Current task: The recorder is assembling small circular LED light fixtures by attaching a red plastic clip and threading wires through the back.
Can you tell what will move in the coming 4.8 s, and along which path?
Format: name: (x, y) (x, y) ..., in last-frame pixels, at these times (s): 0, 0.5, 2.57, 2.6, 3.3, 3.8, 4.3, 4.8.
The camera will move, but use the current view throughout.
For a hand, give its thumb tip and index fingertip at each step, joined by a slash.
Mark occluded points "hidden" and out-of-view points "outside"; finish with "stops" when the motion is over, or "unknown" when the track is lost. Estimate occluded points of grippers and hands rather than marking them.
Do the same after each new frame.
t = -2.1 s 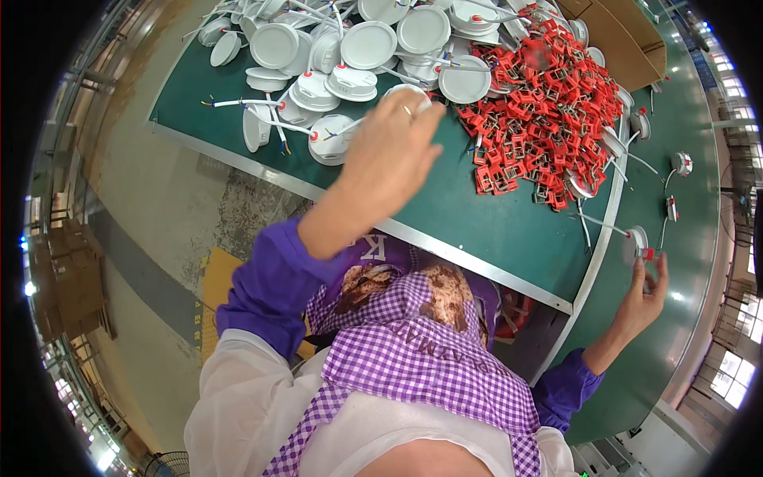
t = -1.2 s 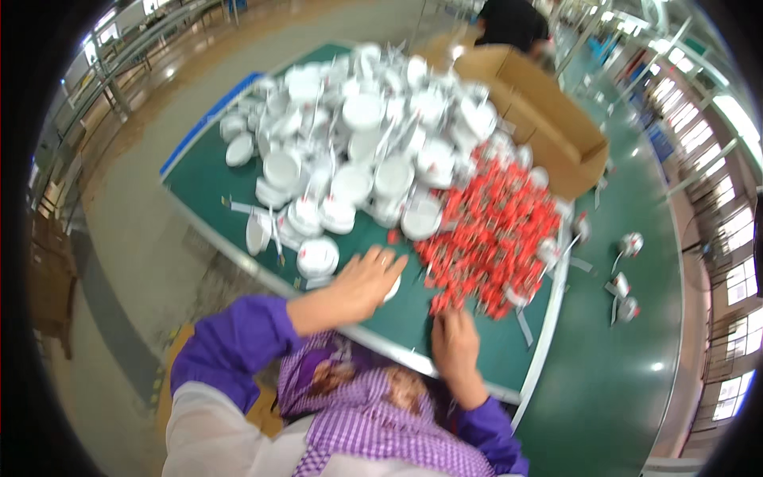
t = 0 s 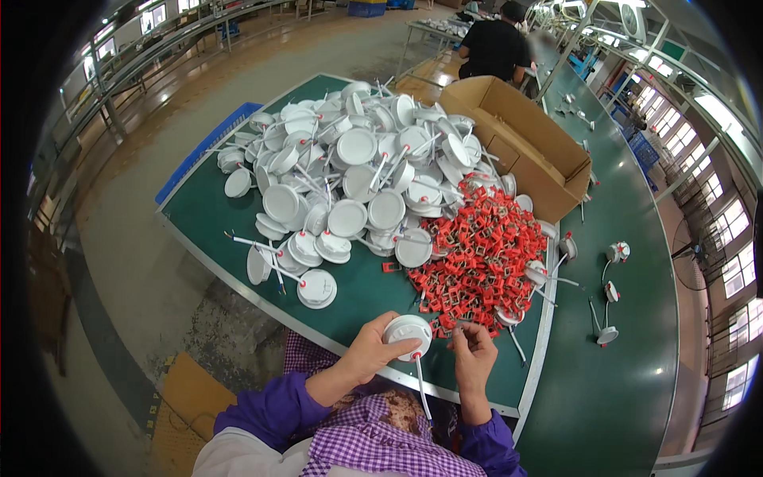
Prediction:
white round LED fixture with cable: (408, 337) (411, 327) (406, 331) (408, 333) (414, 331) (422, 354) (432, 366) (600, 348)
red plastic spring clip: (457, 328) (431, 320) hidden hidden (383, 338) (387, 356) (399, 365) hidden
red plastic spring clip: hidden hidden (447, 320) (444, 323) (433, 329) (437, 344) (449, 356) hidden
left hand: (417, 343)/(413, 329) (418, 335)/(411, 321) (392, 318)/(394, 313) (395, 319)/(397, 314) (414, 342)/(409, 322) (416, 361)/(414, 342) (426, 375)/(426, 360) (353, 303)/(349, 277)
right hand: (457, 329)/(458, 327) (434, 333)/(438, 326) (449, 326)/(454, 325) (446, 328)/(451, 328) (430, 346)/(435, 341) (432, 361)/(446, 331) (441, 370)/(448, 345) (521, 342)/(526, 331)

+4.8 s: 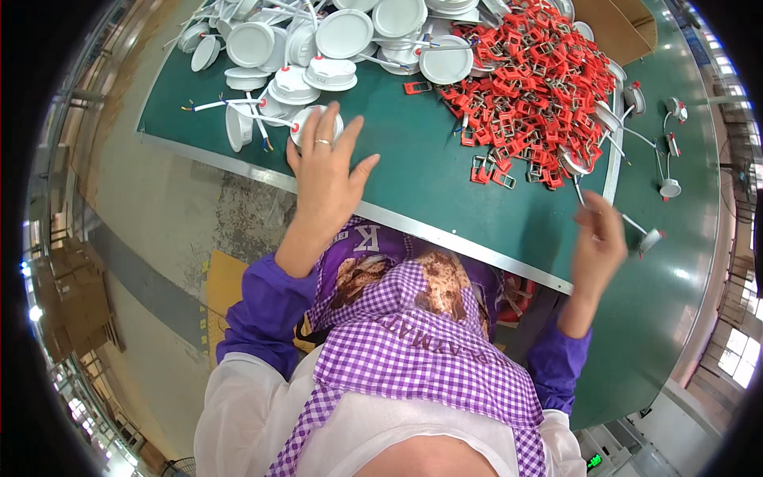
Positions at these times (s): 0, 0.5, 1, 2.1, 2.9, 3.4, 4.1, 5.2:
white round LED fixture with cable: (316, 128) (390, 162) (442, 189) (439, 183) (451, 212) (433, 192) (435, 172) (414, 187)
red plastic spring clip: hidden (502, 188) (489, 178) (472, 176) (477, 205) (457, 185) (457, 187) hidden
left hand: (368, 153)/(357, 118) (402, 170)/(371, 129) (450, 193)/(434, 152) (448, 197)/(445, 165) (448, 225)/(445, 186) (425, 200)/(420, 167) (420, 182)/(417, 152) (424, 189)/(421, 165)
right hand: (589, 211)/(596, 199) (506, 203)/(511, 194) (500, 188)/(502, 185) (471, 201)/(472, 189) (471, 224)/(489, 191) (630, 160)/(632, 144) (612, 192)/(614, 190) (507, 195)/(511, 183)

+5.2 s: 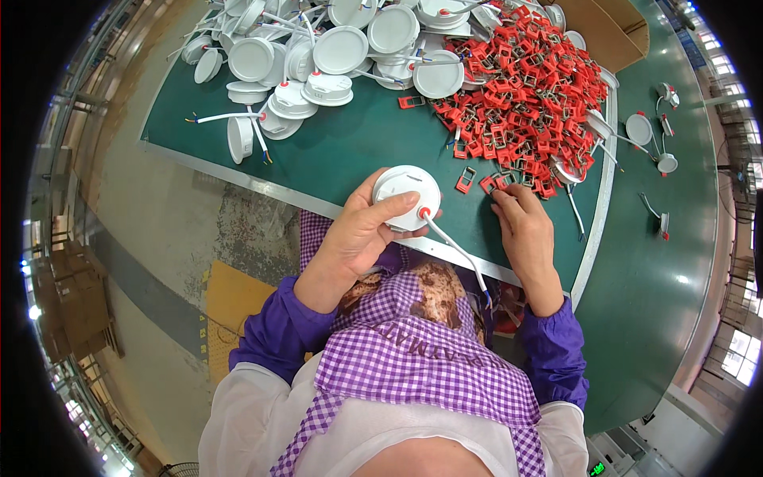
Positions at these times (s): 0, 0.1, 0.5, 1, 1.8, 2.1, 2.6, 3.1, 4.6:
white round LED fixture with cable: (405, 198) (414, 200) (437, 201) (450, 204) (487, 243) (653, 249) (665, 238) stops
white round LED fixture with cable: (438, 74) (438, 74) (438, 74) (438, 74) (438, 74) (449, 72) (467, 91) (480, 107) (455, 181)
red plastic spring clip: (490, 184) (494, 182) (471, 191) (470, 192) (512, 231) (659, 253) hidden hidden hidden
red plastic spring clip: (465, 180) (465, 180) (465, 180) (465, 180) (465, 180) (465, 180) (468, 180) (476, 201) (495, 182)
left hand: (417, 200)/(415, 177) (425, 205)/(422, 179) (453, 220)/(445, 196) (454, 221)/(446, 200) (489, 263)/(488, 238) (459, 107)/(456, 48) (460, 122)/(460, 71) (490, 134)/(488, 74) (464, 192)/(459, 159)
right hand: (500, 204)/(503, 193) (501, 206)/(502, 193) (488, 206)/(489, 193) (475, 215)/(475, 207) (515, 249)/(520, 214) (648, 254)/(660, 241) (492, 196)/(482, 180) (487, 209)/(489, 200) (501, 193)/(508, 189)

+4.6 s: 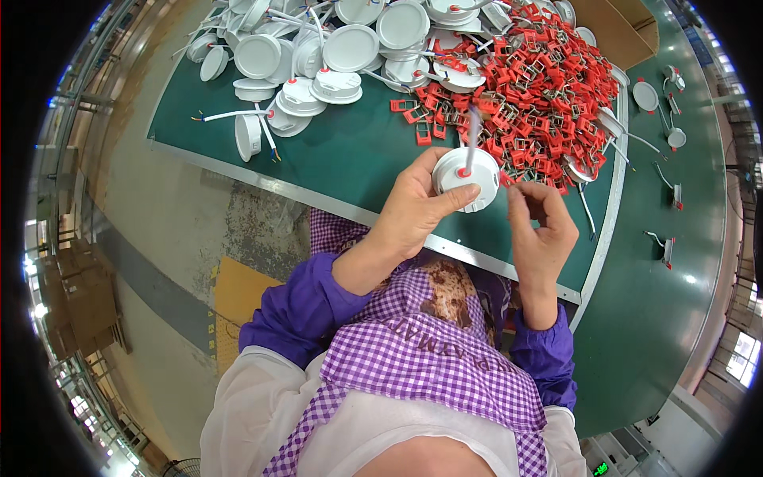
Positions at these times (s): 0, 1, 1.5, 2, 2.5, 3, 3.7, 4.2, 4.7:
white round LED fixture with cable: (466, 179) (468, 206) (466, 228) (443, 198) (444, 202) (457, 197) (458, 197) (462, 200) (472, 213)
red plastic spring clip: (507, 180) (497, 193) (499, 217) hidden hidden hidden hidden hidden hidden
red plastic spring clip: hidden hidden hidden hidden (519, 186) (546, 172) (500, 187) (491, 196) (504, 202)
left hand: (475, 191)/(470, 157) (480, 222)/(475, 197) (476, 245)/(472, 223) (447, 214)/(444, 188) (455, 211)/(451, 178) (459, 207)/(461, 183) (467, 209)/(463, 188) (473, 218)/(469, 194) (480, 234)/(479, 208)
right hand: (513, 192)/(520, 188) (496, 224)/(503, 211) (492, 237)/(503, 206) (503, 191)/(507, 182) (540, 175)/(544, 180) (550, 178)/(549, 178) (505, 194)/(513, 193) (490, 218)/(495, 211) (500, 224)/(512, 196)

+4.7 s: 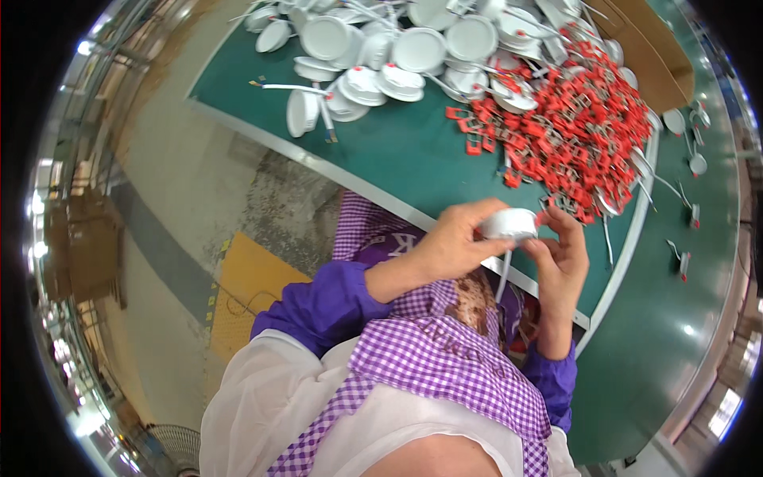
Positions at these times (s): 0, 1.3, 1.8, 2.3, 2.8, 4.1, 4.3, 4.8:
white round LED fixture with cable: (508, 225) (678, 264) stops
white round LED fixture with cable: (303, 111) (314, 110) (399, 155) (348, 58) (541, 250) (524, 200) (526, 202) (517, 232)
white round LED fixture with cable: (316, 68) (316, 68) (395, 107) (387, 81) (381, 123) stops
white round LED fixture with cable: (346, 103) (346, 103) (452, 149) stops
white round LED fixture with cable: (361, 86) (361, 86) (471, 121) stops
white round LED fixture with cable: (401, 82) (401, 82) (449, 98) (442, 92) stops
red plastic spring clip: hidden (564, 199) (575, 200) (567, 201) (565, 203) (551, 207) (553, 208) (546, 236)
left hand: (513, 245)/(516, 222) (336, 115)/(312, 93) (408, 160)/(402, 127) (369, 62)/(355, 24) (552, 265)/(554, 239) (533, 209)/(527, 188) (534, 216)/(529, 194) (525, 245)/(522, 225)
right hand: (532, 240)/(545, 216) (561, 211)/(563, 203) (569, 211)/(574, 209) (567, 210)/(567, 209) (571, 213)/(573, 212) (548, 228)/(551, 220) (548, 226)/(548, 221) (531, 255)/(551, 234)

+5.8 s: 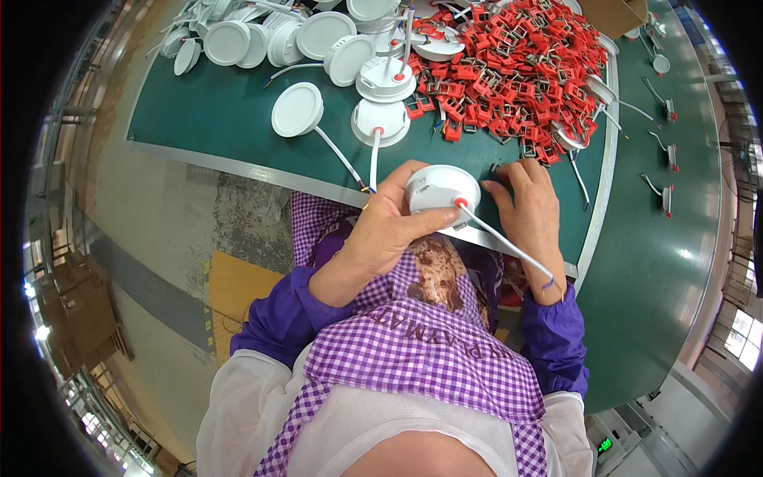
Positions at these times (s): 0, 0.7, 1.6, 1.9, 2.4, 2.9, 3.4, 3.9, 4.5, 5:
white round LED fixture with cable: (444, 196) (462, 198) (471, 195) (471, 196) (493, 212) (658, 223) (684, 264) stops
white round LED fixture with cable: (297, 110) (297, 110) (297, 110) (297, 110) (297, 110) (297, 110) (300, 109) (185, 129) (489, 191) (490, 190)
red plastic spring clip: (500, 171) (506, 193) (497, 183) (503, 182) (531, 196) (659, 219) hidden hidden hidden hidden
red plastic spring clip: hidden hidden hidden hidden hidden hidden (522, 165) (545, 171) (523, 188) (517, 184)
left hand: (452, 215)/(445, 179) (467, 200)/(463, 184) (480, 202)/(470, 180) (485, 205)/(476, 179) (502, 228)/(502, 202) (432, 301)/(455, 266) (294, 130)/(298, 78) (201, 143)/(203, 103) (497, 203)/(492, 187) (498, 207)/(494, 189)
right hand: (499, 181)/(504, 175) (510, 200)/(515, 193) (502, 205)/(504, 192) (505, 203)/(506, 195) (521, 222)/(533, 184) (656, 228)/(665, 216) (534, 176)/(533, 167) (537, 175)/(542, 174) (524, 199)/(530, 197) (520, 207)/(521, 199)

